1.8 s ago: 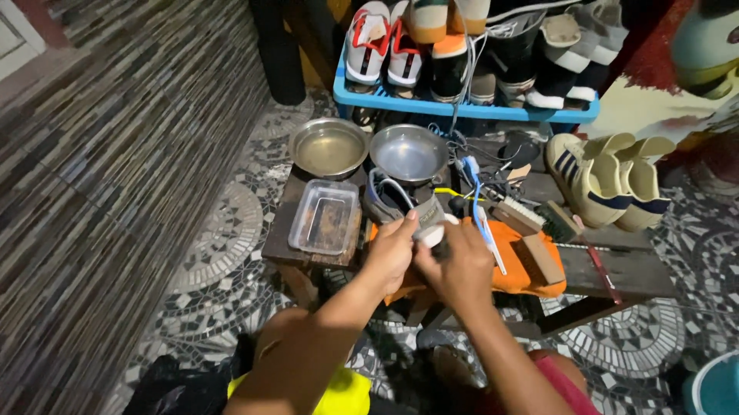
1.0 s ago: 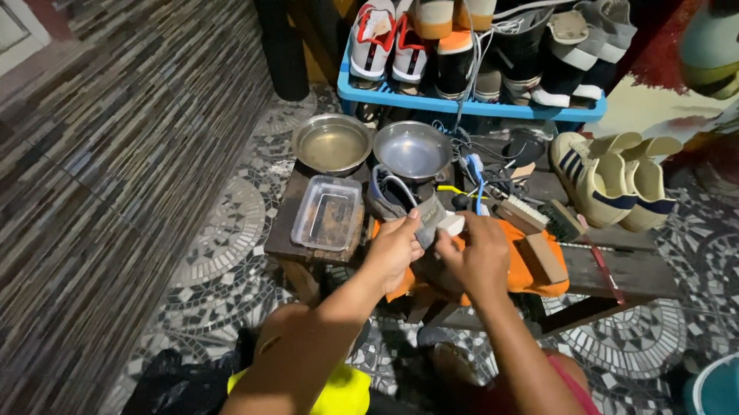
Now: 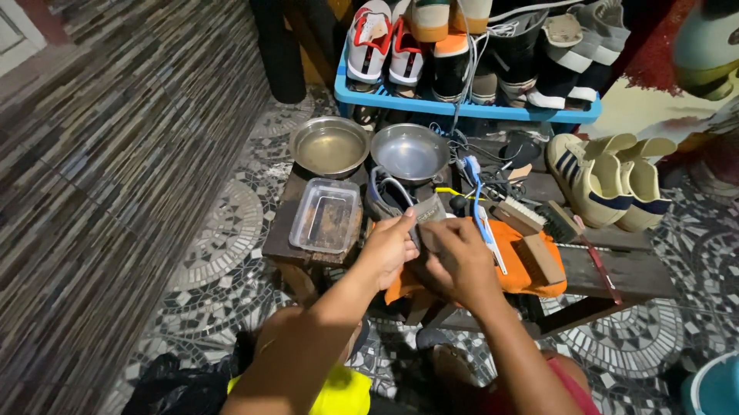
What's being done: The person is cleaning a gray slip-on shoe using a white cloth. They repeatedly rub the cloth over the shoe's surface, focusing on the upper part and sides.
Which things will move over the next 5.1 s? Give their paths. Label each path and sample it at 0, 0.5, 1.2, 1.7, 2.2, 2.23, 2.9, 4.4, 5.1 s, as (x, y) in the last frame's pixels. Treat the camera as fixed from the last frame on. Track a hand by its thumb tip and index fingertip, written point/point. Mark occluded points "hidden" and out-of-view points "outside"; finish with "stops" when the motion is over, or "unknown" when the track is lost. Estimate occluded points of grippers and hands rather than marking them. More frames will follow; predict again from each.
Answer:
small white cleaning pad: (434, 238) (444, 233) (434, 235) (424, 239) (439, 232) (432, 235) (462, 225) (423, 237) (446, 226)
left hand: (414, 207)/(419, 226) (418, 216)/(426, 233) (412, 217)/(422, 237) (412, 217)/(422, 234) (414, 216)/(421, 235) (413, 216)/(420, 235) (438, 223)/(426, 219) (424, 204)/(432, 217) (421, 205)/(431, 218)
right hand: (427, 253)/(426, 226) (441, 240)/(448, 226) (431, 240)/(437, 228) (422, 246)/(427, 233) (437, 236)/(441, 226) (431, 240)/(435, 229) (463, 228)/(469, 216) (419, 242)/(421, 233) (445, 229)/(449, 223)

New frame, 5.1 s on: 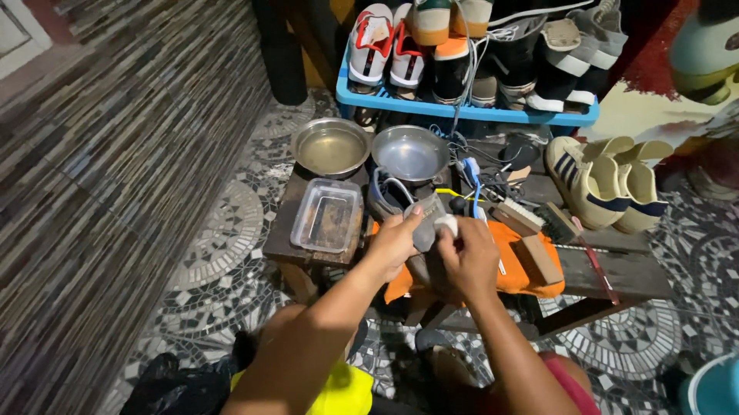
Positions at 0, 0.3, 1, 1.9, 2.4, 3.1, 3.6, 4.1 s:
small white cleaning pad: (446, 226) (446, 225) (450, 223) (439, 232) (429, 239) (451, 232) (425, 243) (443, 231)
right hand: (445, 230)/(449, 223) (442, 232)/(446, 225) (444, 229)/(449, 222) (436, 242)/(442, 233) (428, 246)/(430, 233) (450, 241)/(449, 228) (422, 253)/(423, 237) (443, 240)/(444, 229)

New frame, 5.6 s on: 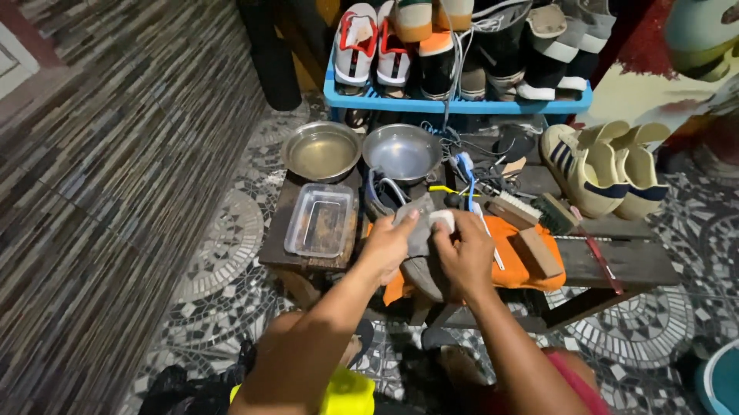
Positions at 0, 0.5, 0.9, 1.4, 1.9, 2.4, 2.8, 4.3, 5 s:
small white cleaning pad: (441, 221) (433, 229) (447, 216) (453, 219) (429, 233) (441, 221) (448, 221) (416, 241) (425, 233)
right hand: (439, 224)/(443, 216) (430, 231)/(435, 224) (444, 217)/(451, 216) (449, 219)/(454, 215) (422, 235)/(429, 231) (436, 222)/(444, 221) (441, 223)/(449, 226) (413, 246)/(416, 235) (425, 238)/(431, 226)

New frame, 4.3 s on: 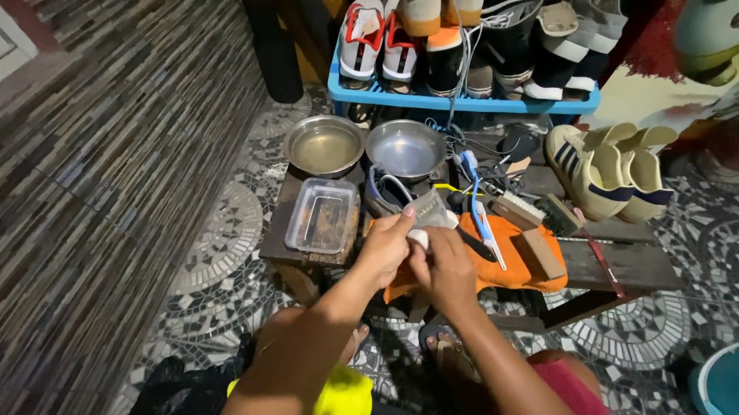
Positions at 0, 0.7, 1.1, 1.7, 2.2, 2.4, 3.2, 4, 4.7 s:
small white cleaning pad: (418, 239) (427, 231) (419, 229) (421, 238) (425, 244) (442, 232) (461, 235) (459, 223) (460, 224)
left hand: (418, 205)/(427, 218) (415, 210)/(427, 220) (415, 202)/(426, 215) (411, 201)/(421, 214) (412, 203)/(421, 214) (411, 200)/(419, 211) (439, 222)/(431, 236) (425, 213)/(421, 223) (447, 217)/(433, 206)
right hand: (414, 244)/(418, 232) (427, 236)/(433, 224) (415, 233)/(421, 222) (421, 248)/(425, 232) (424, 251)/(428, 237) (444, 241)/(448, 226) (456, 242)/(464, 231) (455, 223)/(466, 219) (456, 226)/(462, 215)

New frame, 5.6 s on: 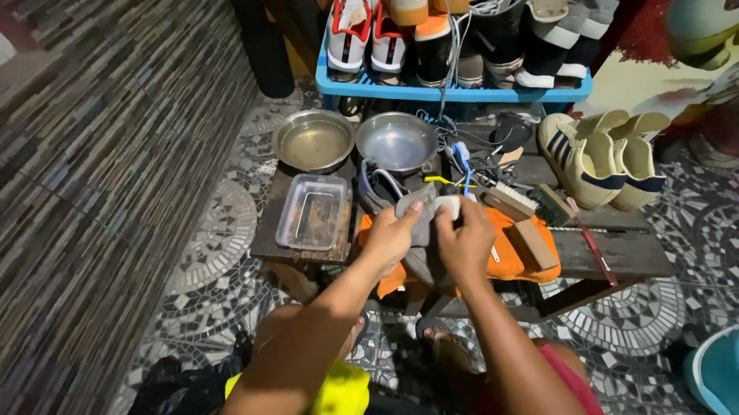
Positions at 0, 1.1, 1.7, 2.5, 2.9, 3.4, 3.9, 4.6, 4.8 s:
small white cleaning pad: (447, 207) (442, 220) (452, 220) (434, 228) (445, 220) (437, 224) (434, 229) (434, 230) (460, 217)
right hand: (443, 210)/(449, 202) (436, 224)/(444, 216) (448, 223)/(454, 213) (431, 237)/(436, 224) (443, 227)/(448, 214) (435, 234)/(440, 225) (429, 240)/(433, 229) (426, 239)/(434, 230) (456, 223)/(465, 218)

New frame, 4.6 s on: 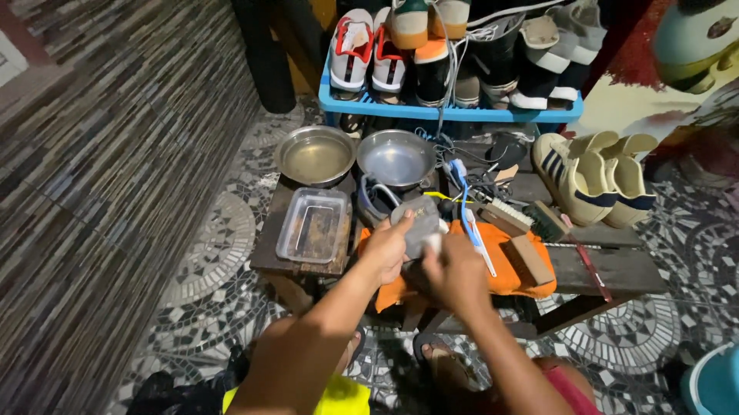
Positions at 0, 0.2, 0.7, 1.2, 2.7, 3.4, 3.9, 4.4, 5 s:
small white cleaning pad: (433, 242) (459, 230) (445, 240) (446, 230) (444, 237) (442, 245) (442, 249) (454, 227) (426, 249)
left hand: (409, 211)/(414, 219) (409, 212)/(413, 221) (408, 212)/(412, 221) (406, 213)/(410, 219) (429, 240)/(417, 237) (426, 238)/(416, 250) (419, 236)/(413, 246) (422, 236)/(414, 240) (404, 222)/(408, 232)
right hand: (425, 251)/(434, 243) (455, 235)/(463, 231) (442, 241)/(446, 240) (442, 232)/(454, 226) (443, 239)/(446, 234) (440, 245)/(444, 244) (439, 248)/(443, 254) (455, 229)/(457, 230) (424, 256)/(425, 244)

